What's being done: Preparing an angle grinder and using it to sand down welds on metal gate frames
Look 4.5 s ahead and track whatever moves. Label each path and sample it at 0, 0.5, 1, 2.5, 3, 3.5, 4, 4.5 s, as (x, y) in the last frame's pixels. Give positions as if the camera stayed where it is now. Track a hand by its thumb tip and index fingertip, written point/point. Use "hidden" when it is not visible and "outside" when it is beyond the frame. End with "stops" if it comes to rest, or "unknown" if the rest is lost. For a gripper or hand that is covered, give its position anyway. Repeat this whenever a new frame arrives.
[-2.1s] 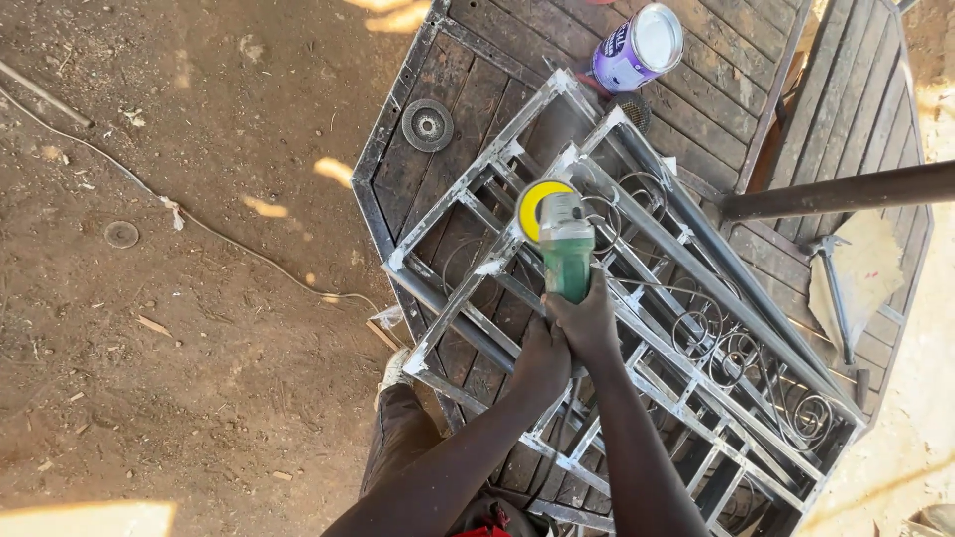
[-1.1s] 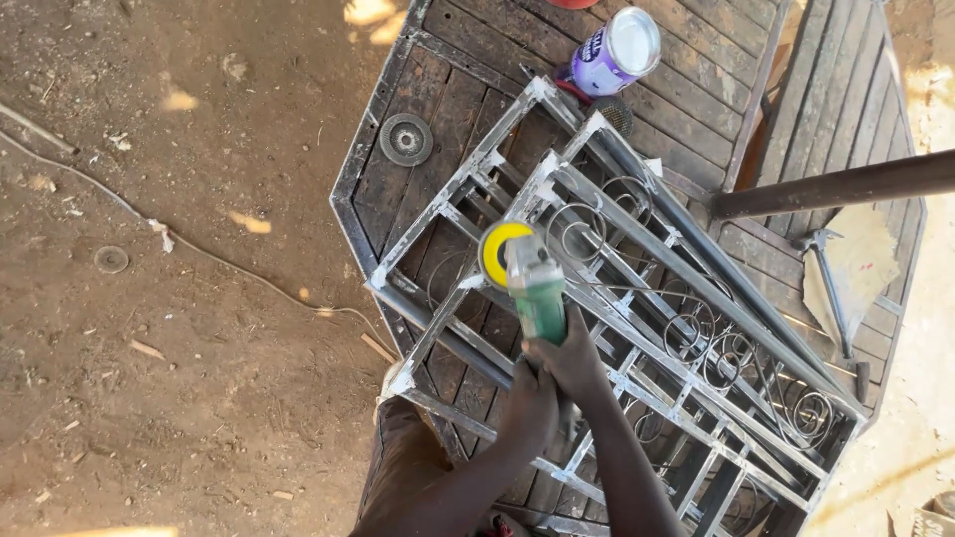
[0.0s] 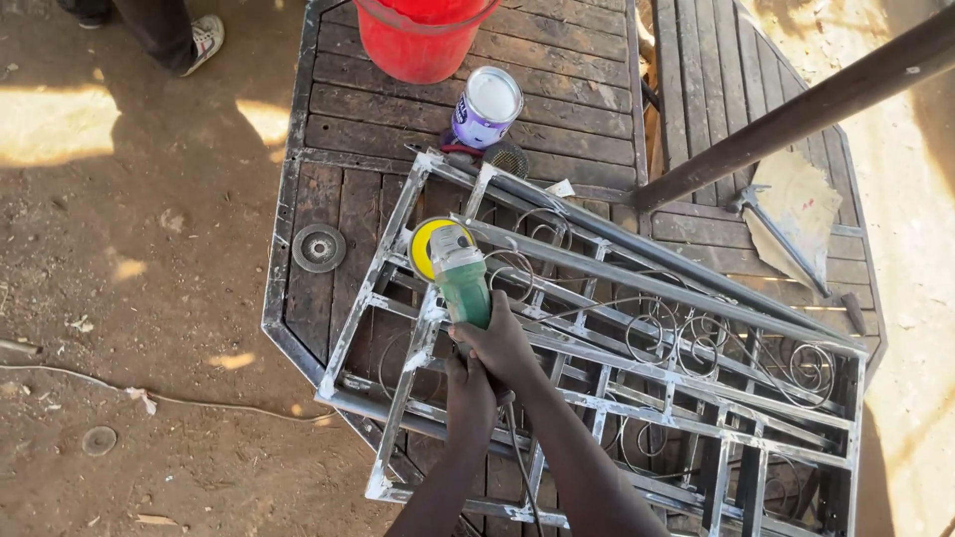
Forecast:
green angle grinder with yellow disc: (460, 279) (468, 285) (471, 287) (490, 240) (489, 273) (453, 372) (452, 385) (417, 471)
left hand: (472, 352)/(476, 347) (481, 356)/(485, 353) (481, 360)/(482, 360) (493, 312)/(483, 305) (494, 328)/(491, 337) (504, 427)/(482, 423) (516, 429)/(501, 439) (492, 503)/(493, 494)
right hand: (454, 331)/(476, 314) (467, 337)/(486, 318) (467, 340)/(482, 313) (472, 280)/(510, 264) (473, 323)/(510, 297) (460, 436)/(484, 397) (468, 447)/(485, 390) (450, 526)/(460, 468)

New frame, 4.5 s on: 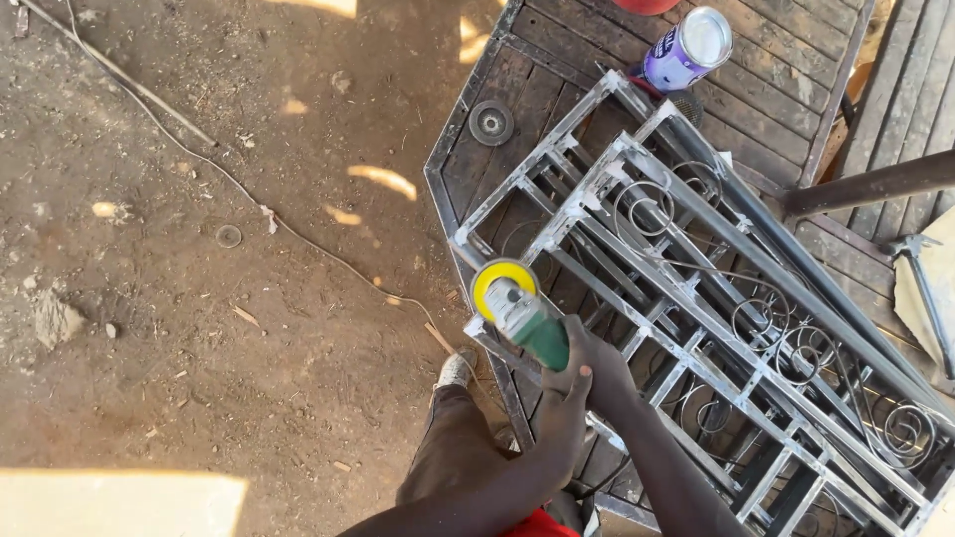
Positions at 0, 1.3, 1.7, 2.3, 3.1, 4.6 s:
green angle grinder with yellow disc: (525, 321) (524, 366) (515, 390) (588, 460) outside (489, 430)
left hand: (587, 365)/(574, 373) (589, 408)/(581, 422) (583, 428)/(565, 443) (648, 525)/(621, 527) outside (526, 508)/(496, 498)
right hand: (543, 368)/(564, 333) (545, 423)/(560, 379) (543, 445)/(552, 403) (595, 520)/(617, 496) outside (518, 459)/(503, 454)

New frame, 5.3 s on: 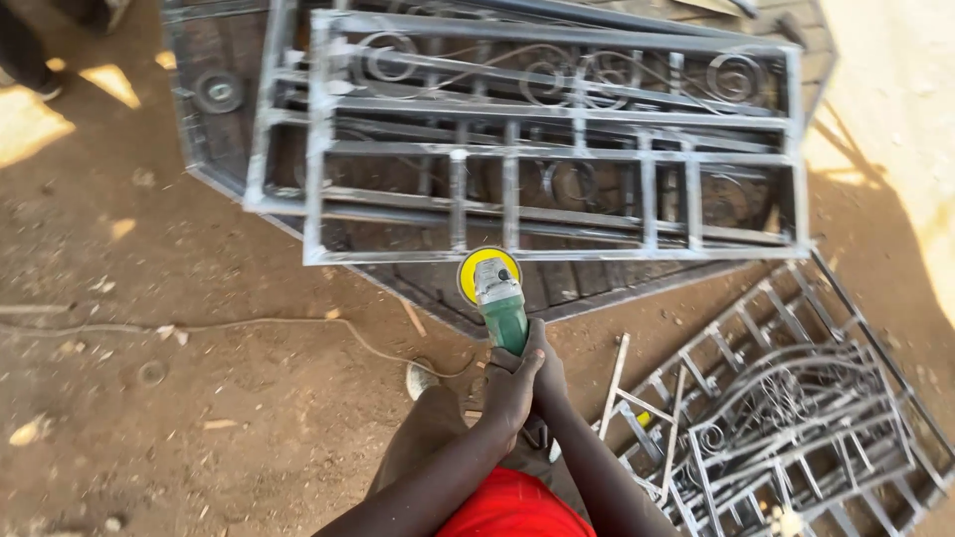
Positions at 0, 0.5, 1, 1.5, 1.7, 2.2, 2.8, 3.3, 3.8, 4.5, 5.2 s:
green angle grinder with yellow disc: (500, 303) (710, 293) (834, 288) (777, 286) (757, 260) (734, 198) (707, 174) (707, 183) (718, 187) (816, 172) (825, 176)
left hand: (537, 350)/(515, 367) (770, 345)/(699, 355) (896, 334)/(817, 333) (829, 333)/(788, 350) (823, 306)/(787, 321) (808, 236)/(745, 253) (802, 198)/(751, 226) (808, 193)/(760, 221) (808, 217)/(748, 246) (886, 214)/(811, 235) (893, 225)/(817, 237)
right hand: (515, 345)/(528, 345) (731, 323)/(706, 339) (837, 323)/(814, 332) (786, 328)/(799, 323) (757, 304)/(767, 298) (725, 237)/(736, 236) (724, 215)/(729, 185) (740, 219)/(730, 186) (748, 229)/(745, 206) (782, 213)/(801, 214) (797, 214)/(810, 215)

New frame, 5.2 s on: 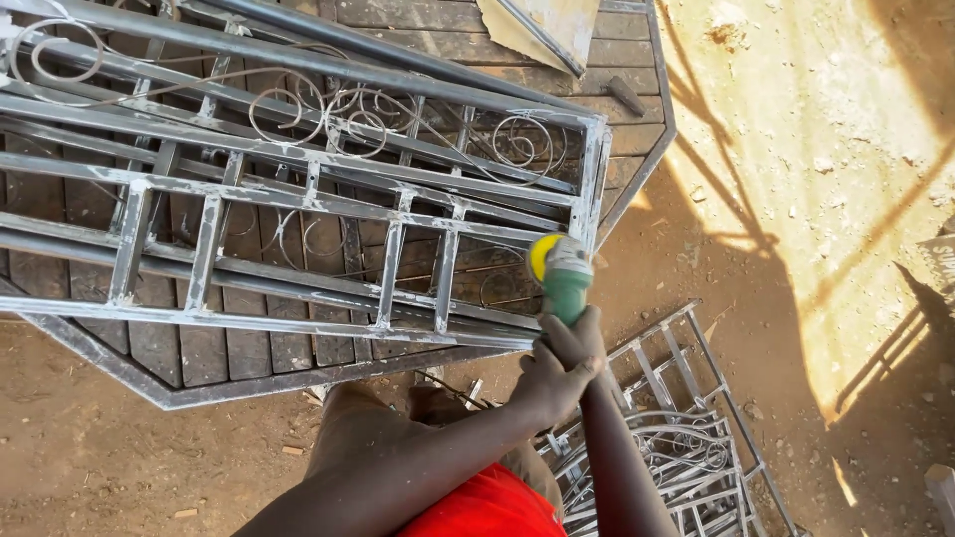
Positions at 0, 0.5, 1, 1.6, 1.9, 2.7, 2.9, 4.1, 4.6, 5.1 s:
green angle grinder with yellow disc: (566, 279) (348, 244) (372, 254) (199, 234) (279, 248) (53, 232) (100, 235) (97, 230) (89, 233) (18, 186)
left hand: (593, 357)/(544, 347) (406, 305)/(376, 320) (329, 327)/(333, 321) (202, 300)/(205, 323) (262, 323)/(264, 330) (80, 285)/(121, 301) (108, 301)/(149, 321) (130, 294)/(140, 314) (120, 297)/(136, 318) (40, 243)/(66, 266)
right hand: (538, 315)/(564, 316) (346, 298)/(383, 279) (340, 285)/(389, 296) (168, 287)/(233, 282) (223, 285)/(273, 296) (50, 295)/(109, 260) (85, 301)/(144, 276) (67, 288)/(121, 272) (56, 291)/(115, 276) (2, 246)/(64, 228)

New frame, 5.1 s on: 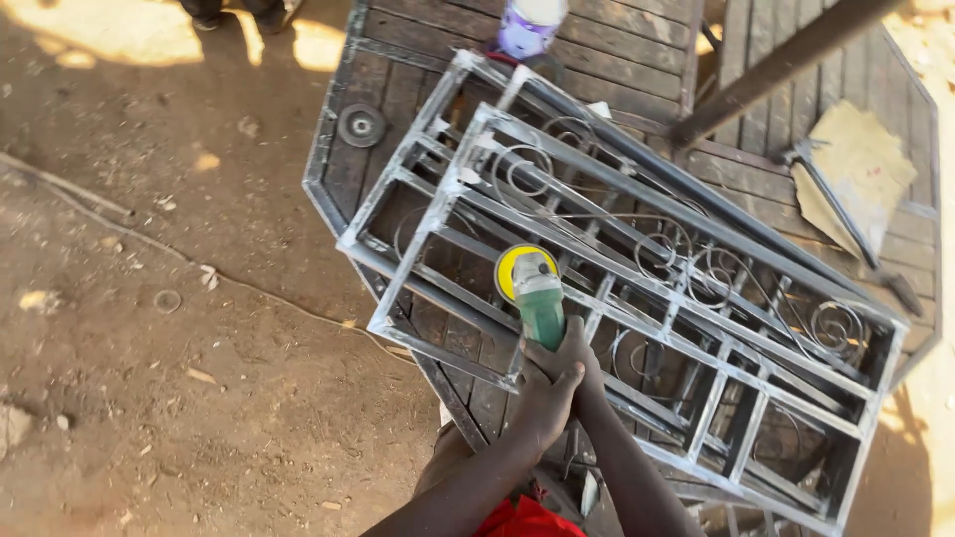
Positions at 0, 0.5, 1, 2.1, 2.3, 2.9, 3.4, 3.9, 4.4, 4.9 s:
green angle grinder with yellow disc: (537, 297) (536, 290) (763, 427) (568, 382) (515, 371) (434, 268) (435, 274) (551, 375) (683, 412) (903, 439)
metal gate frame with scrollwork: (639, 316) (639, 316) (620, 321) (643, 378) (643, 378) (643, 378) (643, 378) (643, 378) (643, 378) (656, 389)
left hand: (577, 362)/(525, 355) (464, 311)/(446, 320) (397, 321)/(385, 311) (605, 455)/(580, 446) (550, 439)/(519, 429) (479, 319)/(457, 333) (472, 329)/(451, 343) (586, 448)/(555, 442) (737, 504)/(687, 483) (900, 509)/(843, 493)
right hand: (526, 344)/(556, 336) (521, 331)/(555, 320) (718, 447)/(743, 458) (560, 436)/(590, 422) (513, 427)/(540, 407) (430, 318)/(459, 296) (421, 326)/(454, 307) (534, 430)/(566, 420) (665, 465)/(693, 455) (885, 477)/(897, 469)

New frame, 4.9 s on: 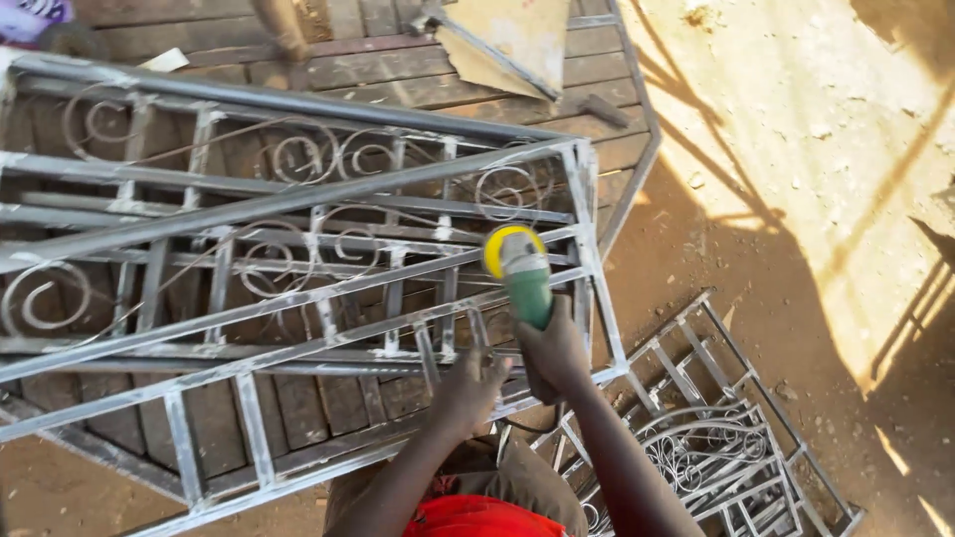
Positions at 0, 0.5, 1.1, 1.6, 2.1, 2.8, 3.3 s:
green angle grinder with yellow disc: (525, 279) (596, 233) (516, 174) (555, 190) (494, 294) (538, 331) (659, 384)
metal gate frame with scrollwork: (291, 346) (292, 332) (293, 336) (327, 332) (326, 332) (315, 336) (309, 333)
left hand: (513, 359)/(495, 362) (439, 353)/(411, 309) (434, 354)/(403, 309) (408, 378)/(379, 350) (423, 451)/(419, 471) (472, 455)/(465, 467) (329, 306)/(325, 304)
right hand: (513, 327)/(538, 311) (576, 263)/(603, 259) (499, 218)/(526, 199) (532, 227)/(564, 213) (484, 348)/(516, 326) (526, 389)/(543, 368) (641, 405)/(637, 403)

